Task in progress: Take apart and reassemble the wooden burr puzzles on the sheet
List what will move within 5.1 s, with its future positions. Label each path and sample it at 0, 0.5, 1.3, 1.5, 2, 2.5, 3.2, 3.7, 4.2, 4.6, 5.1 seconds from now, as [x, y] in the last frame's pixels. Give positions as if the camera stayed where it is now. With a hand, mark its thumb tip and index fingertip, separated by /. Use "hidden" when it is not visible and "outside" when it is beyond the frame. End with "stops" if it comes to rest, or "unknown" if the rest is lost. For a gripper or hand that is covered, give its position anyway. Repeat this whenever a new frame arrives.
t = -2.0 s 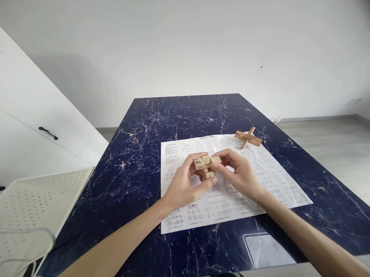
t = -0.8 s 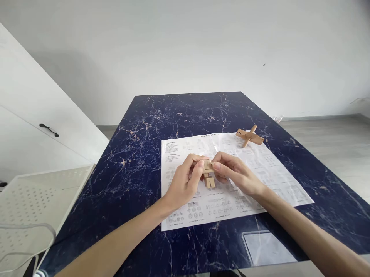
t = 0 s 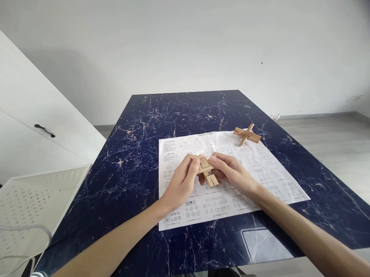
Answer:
light wooden block burr puzzle: [206, 170] [201, 167] [199, 161] [198, 161] [192, 157] [192, 158] [195, 162] [197, 165] stops
notched light wooden puzzle piece: hidden hidden [212, 163] [213, 157] [207, 157] [211, 155] [205, 162] [204, 163] [203, 166] [203, 166] [206, 164]
left hand: [200, 158]/[204, 168] [196, 156]/[206, 162] [212, 170]/[206, 155] [213, 174]/[203, 152] [208, 167]/[195, 147] [207, 168]/[195, 148] [203, 172]/[199, 149] [207, 176]/[200, 152] [204, 175]/[201, 154] [203, 175]/[199, 156] [199, 169]/[201, 155]
right hand: [209, 157]/[217, 172] [213, 153]/[221, 169] [208, 163]/[211, 163] [209, 158]/[211, 158] [209, 160]/[204, 157] [212, 160]/[208, 155] [210, 164]/[204, 160] [212, 165]/[202, 160] [209, 168]/[200, 162] [207, 169]/[200, 164] [199, 172]/[204, 162]

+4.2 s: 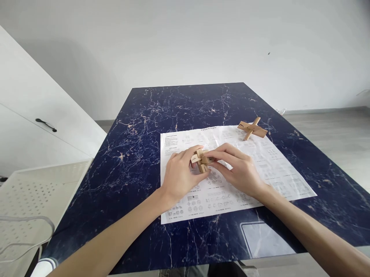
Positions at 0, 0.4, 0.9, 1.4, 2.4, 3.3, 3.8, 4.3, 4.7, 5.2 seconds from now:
notched light wooden puzzle piece: [206, 160] [206, 160] [208, 158] [210, 161] [213, 159] [213, 159] hidden hidden hidden hidden
left hand: [207, 170]/[203, 148] [205, 169]/[201, 151] [201, 163]/[203, 149] [205, 164]/[205, 152] [220, 178]/[211, 151] [223, 181]/[215, 150] [225, 178]/[216, 149] [225, 179]/[213, 149] [217, 180]/[211, 142] [220, 180]/[218, 150]
right hand: [211, 162]/[202, 156] [210, 163]/[203, 158] [201, 166]/[206, 156] [204, 166]/[211, 157] [209, 163]/[207, 160] [209, 159]/[212, 161] [210, 158]/[216, 163] [205, 160]/[212, 167] [212, 156]/[210, 159] [209, 162]/[204, 171]

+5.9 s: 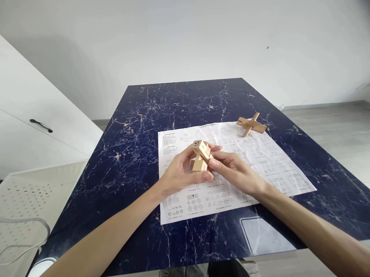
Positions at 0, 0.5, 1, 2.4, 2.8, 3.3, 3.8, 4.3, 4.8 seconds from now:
light wooden block burr puzzle: [200, 155] [201, 157] [202, 159] [190, 143] [190, 145] [194, 147] [197, 149] [199, 153] [200, 156]
notched light wooden puzzle piece: hidden hidden hidden [205, 166] [202, 164] [211, 155] [214, 152] [211, 152] [208, 158]
left hand: [215, 180]/[215, 149] [215, 183]/[219, 153] [214, 188]/[219, 157] [198, 155]/[199, 135] [201, 155]/[201, 138] [212, 164]/[197, 135] [215, 165]/[197, 138] [214, 169]/[202, 142] [214, 170]/[206, 146]
right hand: [207, 160]/[205, 175] [208, 164]/[209, 179] [208, 166]/[215, 185] [208, 152]/[213, 155] [200, 167]/[204, 168] [208, 157]/[205, 152] [209, 158]/[210, 151] [211, 157]/[212, 151] [210, 162]/[206, 156]

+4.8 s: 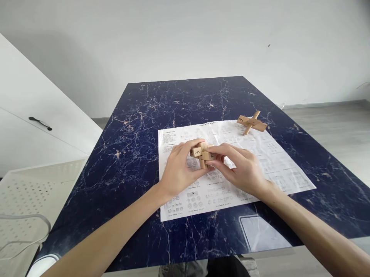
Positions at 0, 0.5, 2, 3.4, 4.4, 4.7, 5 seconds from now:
light wooden block burr puzzle: [201, 154] [203, 153] [224, 125] [265, 143] stops
left hand: [214, 168]/[206, 143] [219, 173]/[206, 141] [204, 153]/[194, 135] [205, 155]/[205, 154] [206, 160]/[210, 160] [205, 160]/[209, 160] [190, 149]/[192, 150]
right hand: [210, 160]/[206, 154] [213, 151]/[210, 147] [227, 130]/[218, 140] [222, 140]/[231, 150] [211, 150]/[221, 157] stops

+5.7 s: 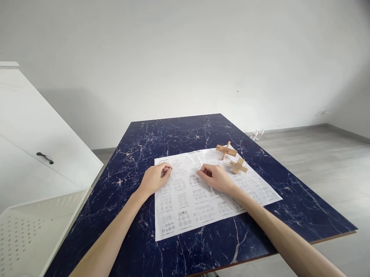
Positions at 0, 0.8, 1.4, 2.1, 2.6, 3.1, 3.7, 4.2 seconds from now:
right hand: [198, 172]/[205, 178] [198, 175]/[204, 181] [199, 176]/[205, 181] [199, 176]/[204, 182] [198, 177]/[204, 182] [198, 176]/[203, 182] [198, 176]/[204, 181] [201, 169]/[203, 156]

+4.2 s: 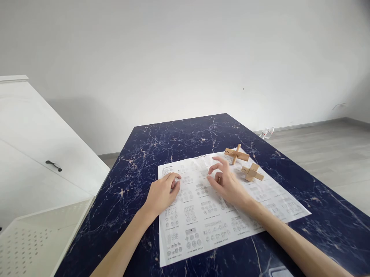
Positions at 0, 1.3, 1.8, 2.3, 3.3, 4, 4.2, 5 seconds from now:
brown flat-slat wooden cross puzzle: [236, 154] [237, 154] [236, 153] [230, 151] [227, 151] [222, 155] [220, 156] [197, 183]
left hand: [178, 182]/[179, 180] [178, 182]/[180, 181] [178, 182]/[180, 180] [179, 182]/[180, 180] [179, 182]/[180, 180] [179, 182]/[180, 180] [179, 182]/[180, 180] [193, 192]/[186, 170]
right hand: [210, 177]/[211, 162] [224, 163]/[238, 148] [225, 162]/[242, 146] [222, 163]/[234, 145] [214, 167]/[217, 152] [217, 165]/[218, 165] [217, 164]/[220, 167] [208, 181]/[204, 186]

